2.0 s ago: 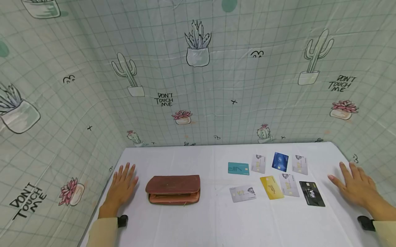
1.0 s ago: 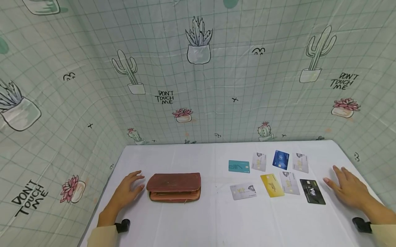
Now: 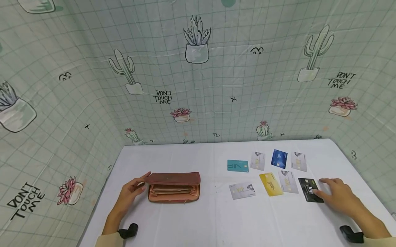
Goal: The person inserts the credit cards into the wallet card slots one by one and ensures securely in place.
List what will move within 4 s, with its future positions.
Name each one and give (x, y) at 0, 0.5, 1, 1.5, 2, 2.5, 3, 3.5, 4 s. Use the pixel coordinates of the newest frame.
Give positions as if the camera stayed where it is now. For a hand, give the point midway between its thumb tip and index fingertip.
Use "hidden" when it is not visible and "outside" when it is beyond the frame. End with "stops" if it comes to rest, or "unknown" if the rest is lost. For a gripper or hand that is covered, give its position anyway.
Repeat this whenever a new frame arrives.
brown leather zip wallet: (174, 187) (174, 186) (174, 182) (174, 179) stops
black VIP card: (311, 190) (310, 189) (310, 189) (310, 187) (308, 187) (308, 188) (308, 189) (304, 184) (284, 178)
left hand: (151, 183) (153, 180) (154, 179) (155, 178) stops
right hand: (317, 184) (313, 187) (310, 187) stops

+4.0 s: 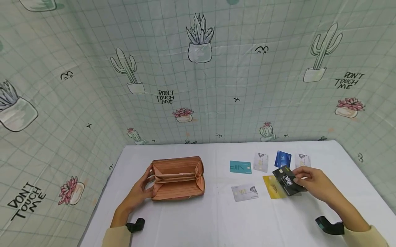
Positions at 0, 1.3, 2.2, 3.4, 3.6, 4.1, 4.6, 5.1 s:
black VIP card: (288, 180) (233, 167) (204, 158) (179, 153) (179, 153) (176, 156) (174, 158) (174, 161)
right hand: (293, 175) (238, 164) (210, 155) (185, 151) (184, 150) (181, 152) (178, 154) (176, 157)

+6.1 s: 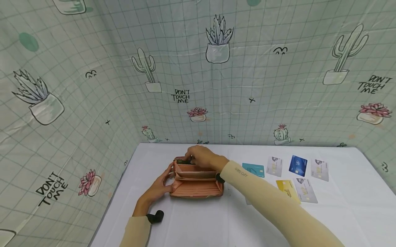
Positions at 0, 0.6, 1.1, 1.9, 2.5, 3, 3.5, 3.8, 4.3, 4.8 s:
right hand: (189, 159) (191, 161) (192, 163) (232, 163) (277, 175) (301, 183) (312, 187) (317, 189) (315, 189) (310, 187)

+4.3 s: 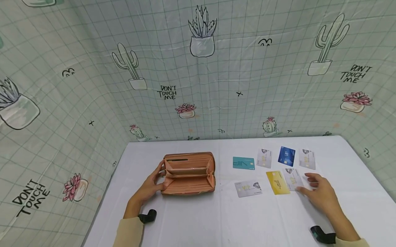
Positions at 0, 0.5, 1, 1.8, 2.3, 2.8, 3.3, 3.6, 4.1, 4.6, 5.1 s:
silver VIP card: (293, 180) (294, 179) (295, 178) (292, 177) (293, 179) (299, 180) (281, 170) (263, 166) (235, 157) (216, 149) (206, 147)
right hand: (302, 179) (297, 177) (297, 177) (296, 177) (299, 179) (305, 174) (287, 167) (268, 163) (243, 155) (223, 148) (213, 146)

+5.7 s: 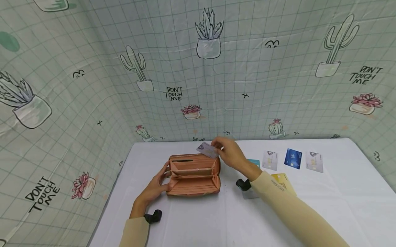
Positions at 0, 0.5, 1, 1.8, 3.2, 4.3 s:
silver VIP card: (208, 150) (207, 153) (206, 156) (205, 158) stops
right hand: (214, 147) (212, 149) (210, 152) (209, 153) (209, 158) (270, 169)

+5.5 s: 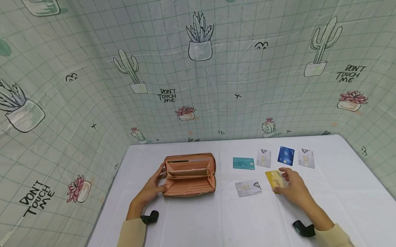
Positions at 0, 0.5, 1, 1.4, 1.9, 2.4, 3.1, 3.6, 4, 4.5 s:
gold VIP card: (277, 180) (275, 179) (277, 178) (278, 179) (272, 173) (259, 167) (238, 161) (220, 155) (201, 150) (187, 152)
right hand: (276, 178) (275, 177) (278, 176) (282, 174) (275, 168) (262, 163) (242, 158) (224, 151) (207, 146) (192, 149)

